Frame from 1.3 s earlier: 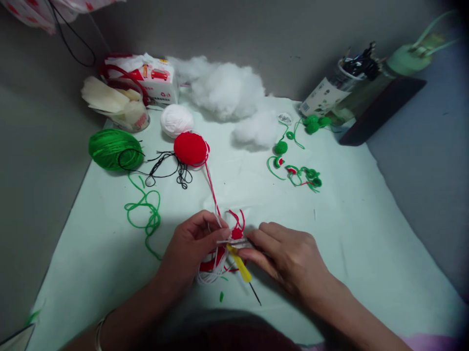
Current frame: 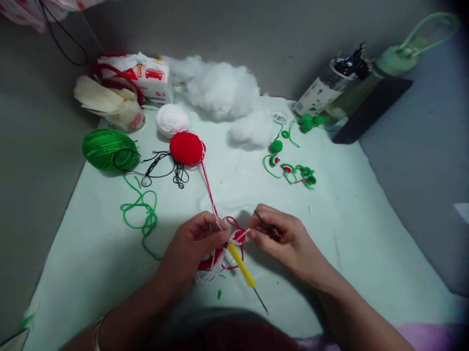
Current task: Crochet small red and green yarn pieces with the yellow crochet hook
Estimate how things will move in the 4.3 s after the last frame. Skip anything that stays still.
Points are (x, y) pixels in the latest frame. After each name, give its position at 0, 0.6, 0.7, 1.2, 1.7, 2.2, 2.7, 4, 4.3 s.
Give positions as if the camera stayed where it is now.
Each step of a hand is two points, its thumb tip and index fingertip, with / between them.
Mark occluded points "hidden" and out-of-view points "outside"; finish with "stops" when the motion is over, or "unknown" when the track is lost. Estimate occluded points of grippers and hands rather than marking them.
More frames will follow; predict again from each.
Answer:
yellow crochet hook: (243, 267) (239, 261) (240, 261) (238, 257) (240, 259) (239, 259) (239, 269) (246, 289) (244, 287)
orange thread snips: (268, 227) (250, 242) (250, 240) (250, 234) (250, 235) (274, 201) (279, 188) stops
small red and white crochet piece: (238, 236) (234, 231) (234, 231) (233, 232) (233, 232) (233, 232) (235, 237) (239, 245) (236, 249)
loose white yarn strand: (209, 270) (209, 270) (209, 270) (209, 270) (209, 270) (209, 273) (209, 283) (211, 295) (209, 292)
left hand: (235, 233)/(221, 235) (231, 227)/(218, 230) (230, 227)/(218, 230) (228, 229)/(218, 232) (230, 228)/(219, 233) (229, 225)/(217, 231) (235, 235)/(221, 231) (256, 261)/(241, 250) (251, 262)/(236, 252)
right hand: (250, 230)/(258, 240) (244, 248)/(244, 243) (243, 248)/(244, 245) (248, 239)/(251, 246) (244, 242)/(248, 248) (268, 210)/(266, 199) (243, 236)/(241, 241) (248, 234)/(243, 240) (249, 227)/(248, 236)

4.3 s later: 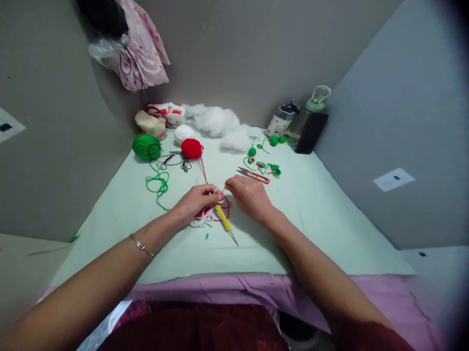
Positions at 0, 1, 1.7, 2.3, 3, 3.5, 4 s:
left hand: (228, 197)/(220, 199) (224, 190)/(214, 191) (226, 196)/(218, 192) (224, 190)/(218, 193) (223, 190)/(216, 194) (223, 189)/(219, 191) (224, 191)/(220, 194)
right hand: (230, 187)/(229, 193) (223, 192)/(222, 195) (224, 191)/(224, 192) (222, 192)/(223, 194) (221, 194)/(221, 198) (219, 194)/(222, 195) (223, 194)/(226, 196)

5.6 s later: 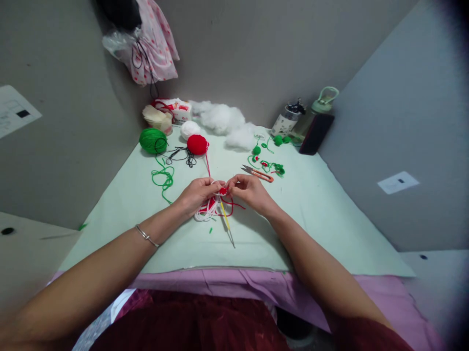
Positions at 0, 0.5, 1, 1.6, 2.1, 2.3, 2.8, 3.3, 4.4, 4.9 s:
orange thread snips: (259, 174) (259, 174) (259, 174) (259, 174) (259, 174) (259, 174) (254, 173) (243, 175) (233, 183) (233, 187)
small red and white crochet piece: (223, 191) (223, 192) (221, 191) (219, 194) (216, 193) (214, 191) (216, 185) (216, 184) (219, 187) (219, 187)
left hand: (228, 187)/(220, 188) (229, 187)/(219, 191) (225, 188)/(219, 186) (225, 190)/(216, 186) (221, 189)/(211, 182) (220, 187)/(209, 181) (221, 183)/(209, 181) (214, 174)/(215, 175) (225, 185)/(211, 183) (226, 186)/(214, 183)
right hand: (230, 191)/(230, 191) (230, 189)/(228, 188) (227, 191)/(222, 193) (228, 191)/(226, 194) (236, 189)/(234, 188) (238, 182)/(234, 180) (252, 177)/(248, 179) (240, 176)/(239, 180) (228, 183)/(231, 189) (227, 185)/(232, 192)

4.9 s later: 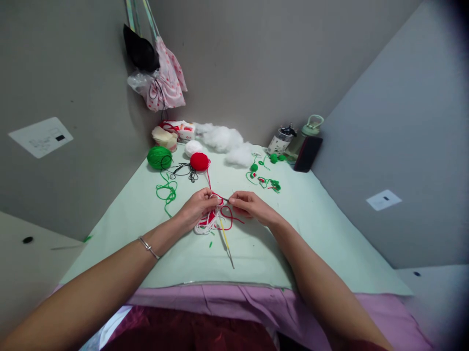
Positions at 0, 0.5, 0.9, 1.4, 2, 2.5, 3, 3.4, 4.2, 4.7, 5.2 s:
yellow crochet hook: (225, 239) (224, 239) (224, 239) (224, 239) (254, 191) (248, 192) (249, 189) (277, 179) (306, 176) (253, 198) (324, 179)
orange thread snips: (233, 203) (235, 201) (244, 192) (260, 193) stops
small red and white crochet piece: (220, 202) (219, 203) (220, 202) (219, 201) (227, 196) (228, 200) (230, 198) (263, 183) (280, 178) (230, 205) (300, 171)
loose white yarn strand: (206, 225) (205, 225) (205, 226) (204, 226) (205, 226) (206, 227) (206, 226) (204, 210) (225, 179) (221, 181) (227, 183)
left hand: (226, 201)/(214, 197) (225, 201)/(213, 198) (225, 201)/(213, 198) (224, 200)/(211, 198) (228, 195)/(223, 195) (234, 204)/(225, 205) (233, 202)/(225, 201) (205, 175)/(195, 177) (193, 173)/(190, 171) (235, 196)/(226, 200) (204, 226)/(205, 225)
right hand: (227, 200)/(231, 207) (231, 199)/(235, 207) (239, 191)/(241, 196) (218, 221)/(218, 231) (235, 191)/(235, 195) (229, 194)/(228, 195) (231, 193)/(234, 191) (265, 178)/(268, 176) (283, 174)/(289, 172) (228, 201)/(231, 198) (304, 169)/(309, 169)

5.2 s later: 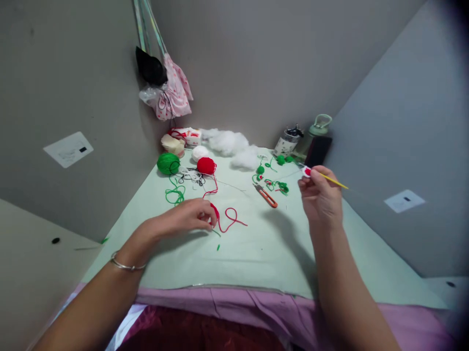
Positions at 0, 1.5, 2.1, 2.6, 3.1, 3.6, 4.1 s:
yellow crochet hook: (332, 180) (260, 199) (259, 206) (263, 201) stops
small red and white crochet piece: (307, 173) (243, 217) (241, 226) (240, 217) (242, 215) (248, 213) (248, 215)
loose green yarn strand: (175, 195) (187, 196) (189, 201) (193, 205) (195, 205) (197, 206) (192, 206)
left hand: (212, 229)/(213, 228) (240, 195)/(234, 184) (241, 200)/(243, 203) (242, 210)/(246, 200) (244, 216)/(246, 197) unknown
right hand: (310, 170)/(316, 170) (240, 208)/(242, 210) (240, 217)/(240, 218) (242, 209)/(239, 203) (247, 207)/(246, 208) (251, 205)/(251, 205) (245, 207)/(248, 209)

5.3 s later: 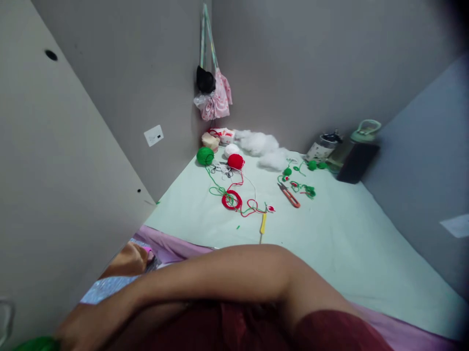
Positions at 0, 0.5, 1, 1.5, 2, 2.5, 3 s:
green yarn ball: hidden hidden (201, 114) (201, 38) (207, 66) (213, 62) (213, 62)

